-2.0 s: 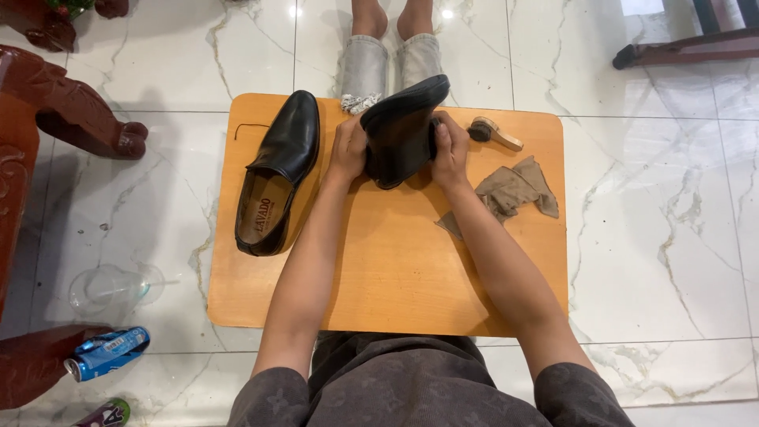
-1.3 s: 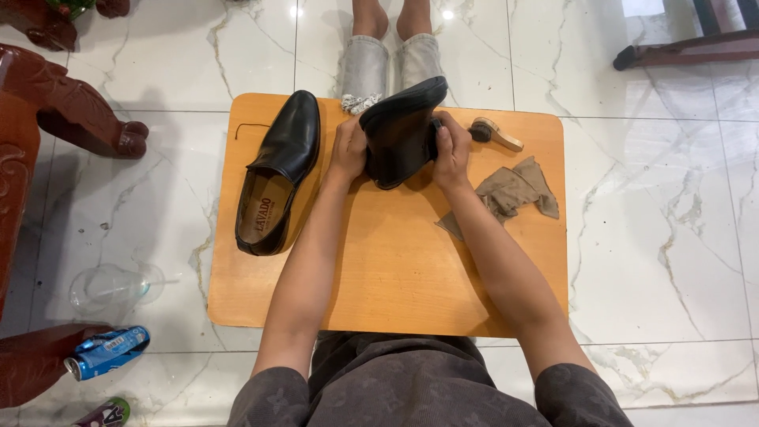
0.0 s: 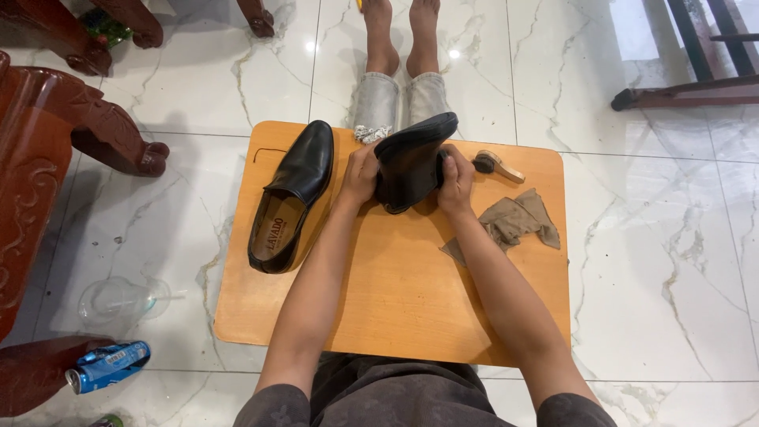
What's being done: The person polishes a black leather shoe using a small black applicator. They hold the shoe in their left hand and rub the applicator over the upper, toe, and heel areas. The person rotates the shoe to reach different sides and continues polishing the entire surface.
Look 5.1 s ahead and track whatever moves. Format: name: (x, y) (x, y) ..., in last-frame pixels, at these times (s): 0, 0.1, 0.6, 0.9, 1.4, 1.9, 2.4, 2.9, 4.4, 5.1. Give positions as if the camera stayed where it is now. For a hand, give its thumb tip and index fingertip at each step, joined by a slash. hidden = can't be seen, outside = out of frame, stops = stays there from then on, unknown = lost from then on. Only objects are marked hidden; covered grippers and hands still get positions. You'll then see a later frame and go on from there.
left hand: (374, 142)/(396, 151) (374, 143)/(398, 151) (373, 144)/(395, 155) (370, 143)/(393, 158) (366, 143)/(385, 163) (365, 144)/(385, 164) (367, 147)/(386, 166) (367, 143)/(383, 168) (365, 147)/(383, 168) (363, 146)/(386, 161)
right hand: (450, 156)/(431, 162) (450, 155)/(431, 164) (451, 162)/(429, 165) (449, 157)/(429, 169) (473, 152)/(432, 144) (471, 155)/(431, 151) (457, 152)/(422, 150) (445, 150)/(427, 154) (448, 149)/(431, 159) (460, 156)/(439, 160)

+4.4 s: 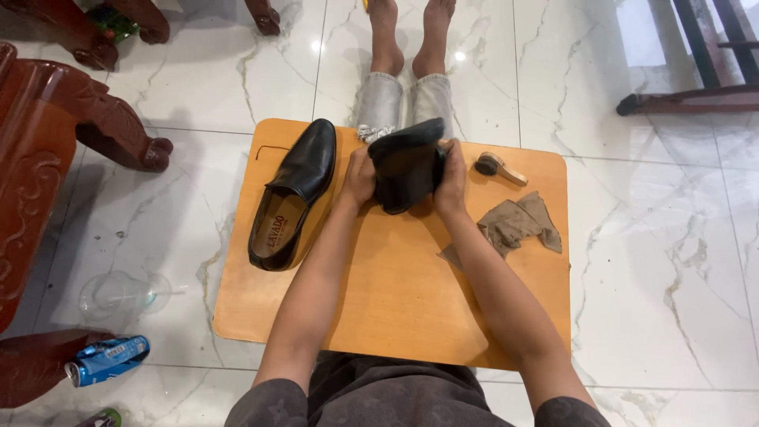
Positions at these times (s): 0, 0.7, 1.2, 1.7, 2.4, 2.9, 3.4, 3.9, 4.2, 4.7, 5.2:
right hand: (454, 148)/(436, 157) (465, 155)/(443, 159) (455, 158)/(442, 160) (456, 156)/(429, 154) (444, 153)/(420, 156) (446, 160)/(418, 151) (450, 160)/(421, 154) (454, 158)/(422, 150) (455, 160)/(424, 152) (454, 164)/(424, 156) (447, 167)/(427, 141)

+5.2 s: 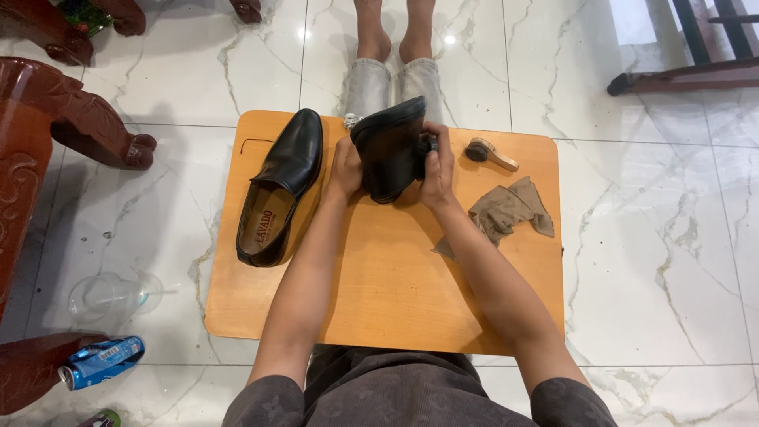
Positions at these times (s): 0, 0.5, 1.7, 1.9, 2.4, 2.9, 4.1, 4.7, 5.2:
right hand: (439, 152)/(418, 126) (440, 149)/(419, 140) (451, 149)/(420, 140) (441, 147)/(417, 146) (440, 142)/(418, 141) (446, 139)/(417, 137) (435, 140)/(412, 127) (433, 140)/(412, 144) (430, 141)/(412, 150)

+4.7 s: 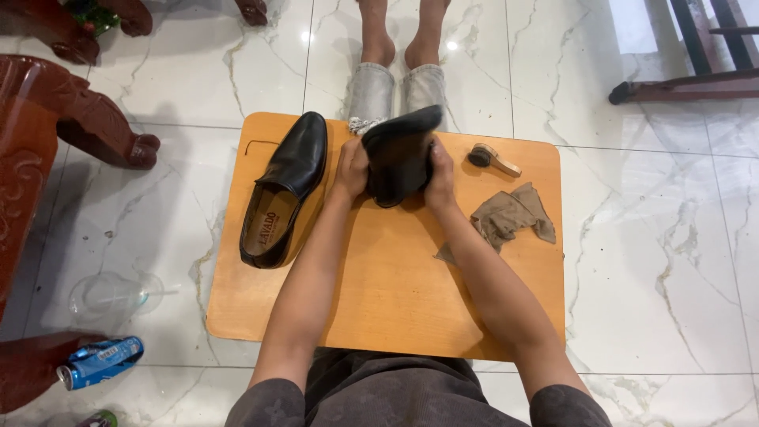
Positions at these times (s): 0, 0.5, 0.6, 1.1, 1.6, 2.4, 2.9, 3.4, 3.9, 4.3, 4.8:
black leather loafer: (398, 155) (395, 152) (394, 155) (394, 155) (395, 151) (449, 187) (398, 124) (380, 132) (380, 150) (380, 169) (386, 180)
small round black polish applicator: hidden hidden (427, 164) hidden hidden (431, 152) (441, 153) (421, 156) (417, 160) (418, 150) (413, 159)
left hand: (360, 133)/(375, 159) (361, 131)/(373, 161) (361, 132)/(372, 161) (359, 133)/(373, 160) (362, 133)/(376, 159) (420, 210)/(432, 134) (375, 142)/(390, 121) (353, 131)/(363, 129) (362, 135)/(366, 125) (366, 140)/(372, 129) (363, 135)/(383, 135)
right hand: (436, 144)/(415, 148) (434, 145)/(415, 154) (439, 146)/(418, 153) (433, 142)/(413, 150) (439, 150)/(416, 151) (450, 137)/(426, 147) (461, 135)/(440, 136) (434, 149)/(416, 127) (430, 153)/(421, 136) (415, 157)/(420, 133) (423, 168)/(413, 138)

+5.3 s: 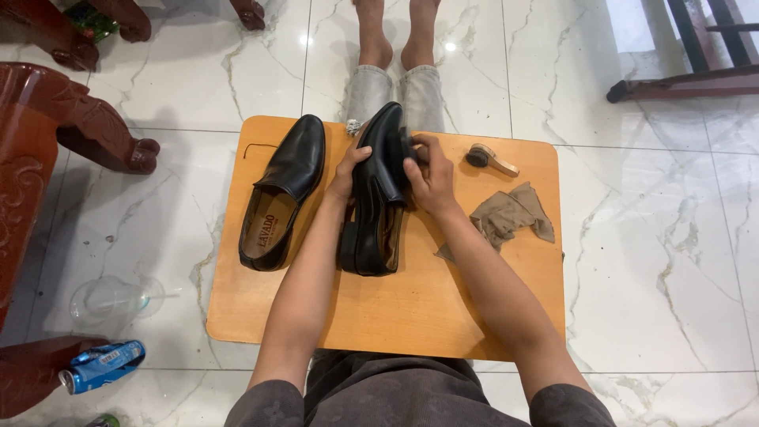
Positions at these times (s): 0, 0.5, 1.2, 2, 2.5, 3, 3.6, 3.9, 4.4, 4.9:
small round black polish applicator: (407, 148) (407, 145) (402, 147) (412, 142) (412, 133) (413, 136) (412, 138) (410, 141) (414, 135) (412, 144)
right hand: (406, 162)/(411, 143) (398, 163)/(413, 137) (387, 166)/(405, 122) (407, 159)/(420, 116) (414, 146)/(424, 112) (411, 148)/(425, 113) (408, 157)/(423, 115) (406, 159)/(419, 117) (410, 149)/(424, 113) (403, 162)/(420, 118)

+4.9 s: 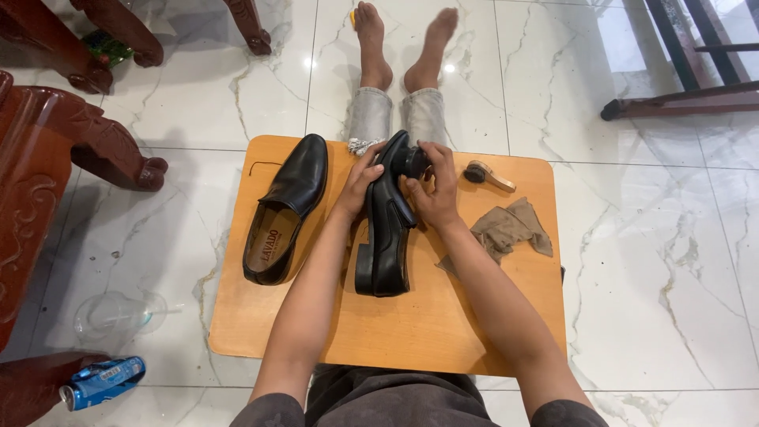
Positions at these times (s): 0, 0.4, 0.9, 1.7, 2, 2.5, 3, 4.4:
left hand: (378, 165)/(389, 144) (378, 164)/(388, 144) (378, 162)/(390, 143) (378, 162)/(389, 150) (379, 164)/(389, 153) stops

